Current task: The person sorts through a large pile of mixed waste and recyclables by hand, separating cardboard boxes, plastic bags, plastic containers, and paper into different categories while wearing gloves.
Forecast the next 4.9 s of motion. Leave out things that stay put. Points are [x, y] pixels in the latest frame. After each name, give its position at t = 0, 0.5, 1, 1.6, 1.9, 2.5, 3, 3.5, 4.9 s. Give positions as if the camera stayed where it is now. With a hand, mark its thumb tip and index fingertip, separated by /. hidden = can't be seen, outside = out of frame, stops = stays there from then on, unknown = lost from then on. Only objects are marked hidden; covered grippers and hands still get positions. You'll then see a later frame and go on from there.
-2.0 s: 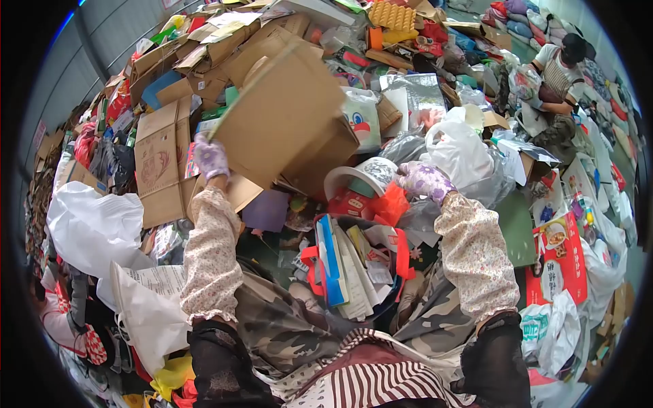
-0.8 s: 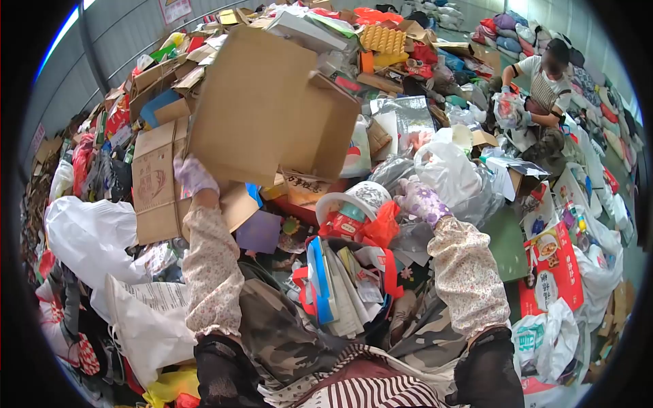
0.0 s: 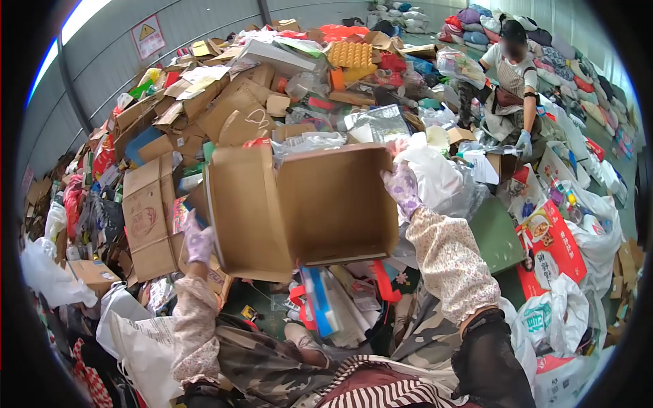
brown cardboard box with hinged lid: [301, 209] [293, 221] [300, 231] [285, 216] [273, 193] [290, 200] [298, 202] [304, 208] [305, 251]
left hand: [213, 226]/[203, 209] [326, 159]/[323, 144] [328, 173]/[332, 159] [260, 161]/[257, 151] [345, 227]/[336, 211] [356, 250]/[352, 246] [249, 181]/[226, 164] [274, 183]/[270, 172] [316, 215]/[314, 200]
right hand: [382, 173]/[386, 169] [349, 174]/[344, 158] [364, 178]/[351, 165] [349, 181]/[349, 181] [350, 176]/[355, 176] [371, 186]/[369, 178] [370, 182]/[366, 179] [337, 167]/[333, 135] [351, 200]/[346, 198]

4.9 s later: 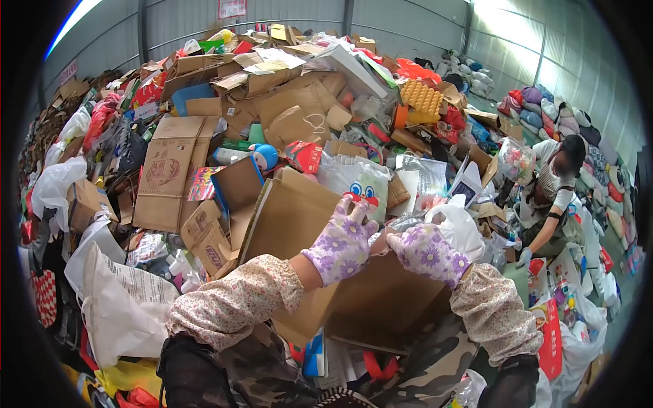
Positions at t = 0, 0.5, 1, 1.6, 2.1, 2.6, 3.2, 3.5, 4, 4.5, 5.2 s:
brown cardboard box with hinged lid: [342, 280] [365, 279] [361, 260] [367, 258] [372, 261] [356, 255] [352, 266] [352, 267] [365, 248] [355, 253] [357, 216]
left hand: [368, 251]/[371, 234] [350, 239]/[354, 230] [336, 311]/[344, 291] [361, 303]/[356, 298] [357, 316]/[356, 301] [358, 302]/[350, 297] [293, 268]/[275, 257] [295, 307]/[292, 308] [298, 266]/[297, 267] [278, 264]/[280, 263] [276, 261]/[281, 265]
right hand: [405, 248]/[402, 244] [427, 214]/[422, 210] [354, 316]/[354, 306] [380, 301]/[377, 293] [383, 304]/[381, 294] [385, 289]/[378, 282] [407, 292]/[407, 280] [414, 302]/[405, 288] [318, 302]/[318, 295] [344, 309]/[341, 281] [444, 245]/[449, 240]

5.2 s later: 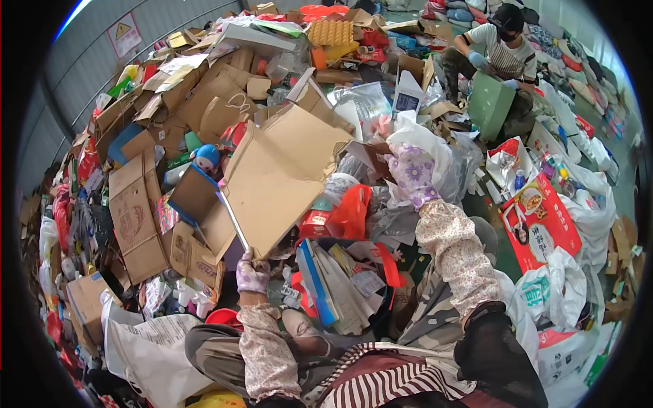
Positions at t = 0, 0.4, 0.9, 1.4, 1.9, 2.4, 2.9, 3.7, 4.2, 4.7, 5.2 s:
brown cardboard box with hinged lid: [291, 168] [315, 165] hidden hidden hidden hidden hidden hidden hidden hidden hidden
white plastic bucket: hidden hidden [323, 200] [323, 200] [319, 181] [320, 199] [324, 203] [346, 197] [338, 196] stops
red plastic bag: [352, 212] [352, 212] [352, 212] [352, 212] [328, 214] [313, 229] [289, 219] [308, 200] [304, 189] [310, 206] [303, 204]
small red printed carton: [316, 223] [316, 223] [316, 223] [316, 223] [311, 197] [306, 211] [318, 225] [327, 218] [298, 229] [262, 255] [271, 271]
teal plastic bowl: [322, 204] [322, 204] [322, 204] [322, 204] [332, 178] [336, 201] [325, 208] [354, 198] [342, 202] stops
yellow plastic toy: hidden hidden hidden hidden hidden hidden hidden [315, 200] [295, 199] [272, 234] [254, 263]
red-handled tote bag of papers with blue folder: [342, 286] [342, 286] [342, 286] [362, 281] [354, 278] [352, 286] stops
left hand: [247, 244]/[253, 245] [274, 237]/[289, 234] [262, 259]/[266, 256] [329, 257]/[327, 250] [332, 262]/[327, 253] [309, 240]/[280, 226] [308, 249]/[308, 244] [327, 248]/[326, 245] [273, 253]/[270, 253] [267, 266]/[258, 264] [309, 229]/[310, 232]
right hand: [388, 158]/[392, 151] [411, 129]/[410, 119] unknown

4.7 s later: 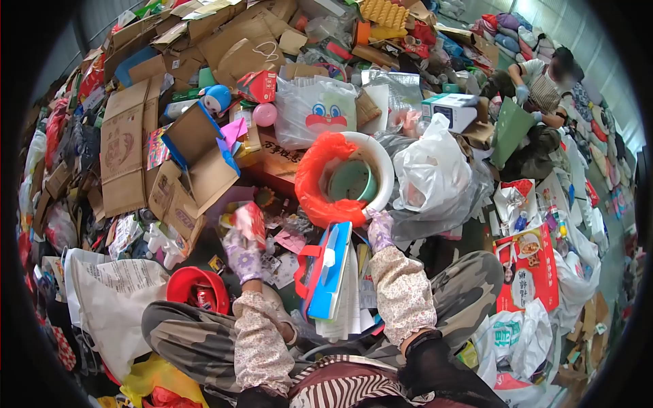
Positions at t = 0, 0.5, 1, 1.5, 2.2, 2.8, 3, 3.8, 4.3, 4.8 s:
white plastic bucket: [352, 178] [350, 177] [354, 177] [356, 169] [512, 137] hidden hidden hidden hidden hidden
red plastic bag: [316, 182] [311, 179] [300, 162] [261, 91] [264, 130] [300, 122] [299, 123] [292, 125] [287, 126] [273, 132]
small red printed carton: [250, 222] [256, 243] stops
teal plastic bowl: [352, 183] [352, 183] [356, 183] [351, 182] [501, 144] hidden hidden hidden hidden hidden
yellow plastic toy: [271, 203] [238, 230] stops
white and green label strip: hidden hidden [327, 168] [316, 137] hidden hidden hidden hidden hidden hidden
left hand: [253, 237]/[244, 232] [309, 207]/[309, 211] [256, 124]/[256, 122] [208, 60]/[213, 57] [330, 158]/[328, 150] [352, 188]/[350, 180] [354, 191]/[352, 183] [368, 203]/[365, 194] [356, 202]/[352, 191] [343, 196]/[339, 190]
right hand: [369, 208]/[372, 203] [366, 208]/[369, 205] [368, 205]/[372, 204] [380, 193]/[383, 193] [529, 171]/[527, 168] unknown

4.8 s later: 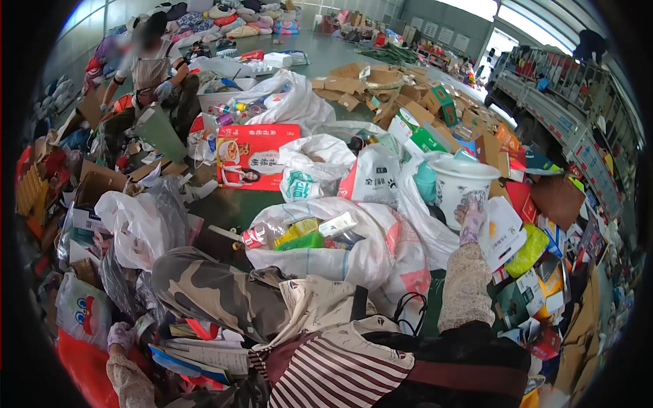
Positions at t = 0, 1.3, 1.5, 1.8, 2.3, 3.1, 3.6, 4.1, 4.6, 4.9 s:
white plastic bucket: [461, 189] [502, 204] [502, 202] [503, 211] stops
red plastic bag: [87, 367] [96, 369] [94, 367] [85, 365] [82, 354] [102, 384] stops
red-handled tote bag of papers with blue folder: [202, 352] [202, 352] [202, 352] [202, 352] [202, 352] [202, 352] [203, 347] [202, 355] [210, 341] [207, 340]
white woven sack of plastic containers: [426, 216] [426, 216] [426, 216] [455, 210] [462, 205] hidden hidden hidden hidden hidden
left hand: [133, 330]/[130, 331] [318, 354]/[325, 332] [313, 350]/[322, 334] [153, 341]/[152, 332] [135, 348]/[135, 348] [152, 378]/[153, 383] [196, 342]/[166, 338] [192, 344]/[166, 330] [209, 369]/[204, 374] [196, 381]/[186, 389]
right hand: [471, 196]/[467, 204] [533, 216]/[538, 216] [525, 182]/[526, 182] [437, 183]/[446, 178] [410, 171]/[416, 173] [114, 263]/[109, 253] [155, 305]/[146, 301] [150, 304]/[141, 304] [149, 278]/[142, 273] [144, 280]/[138, 276]

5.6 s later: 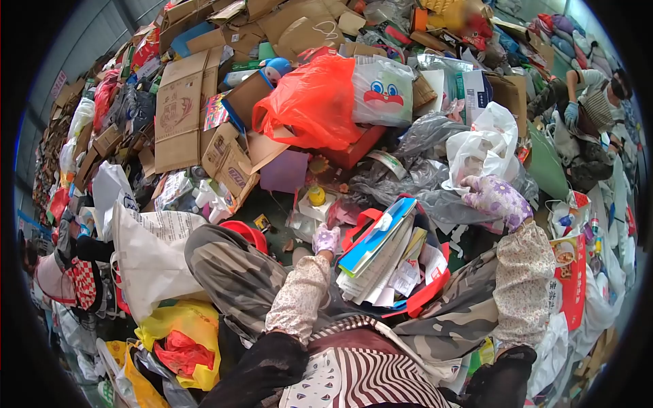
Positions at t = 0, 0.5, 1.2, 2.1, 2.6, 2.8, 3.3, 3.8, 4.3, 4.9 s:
small red printed carton: [318, 214] [332, 218] [332, 218] [332, 218] [332, 218] [333, 216] [336, 211] [339, 206] [339, 207] [362, 169]
yellow plastic toy: [316, 196] hidden hidden [383, 170] [493, 130] [565, 183] outside hidden hidden hidden
left hand: [335, 227]/[329, 225] [316, 191]/[309, 185] [325, 207]/[317, 198] [370, 162]/[376, 156] [335, 180]/[322, 168] [351, 197]/[344, 191] [363, 199]/[364, 194] [374, 220]/[371, 214] [357, 232]/[362, 225] [351, 168]/[353, 161]
right hand: [468, 199]/[465, 183] [465, 199]/[465, 185] [457, 202]/[454, 192] [416, 197]/[418, 164] [483, 151]/[513, 125] [553, 199]/[583, 192] outside [542, 343]/[554, 336] [443, 215]/[448, 202] [450, 213]/[452, 202]

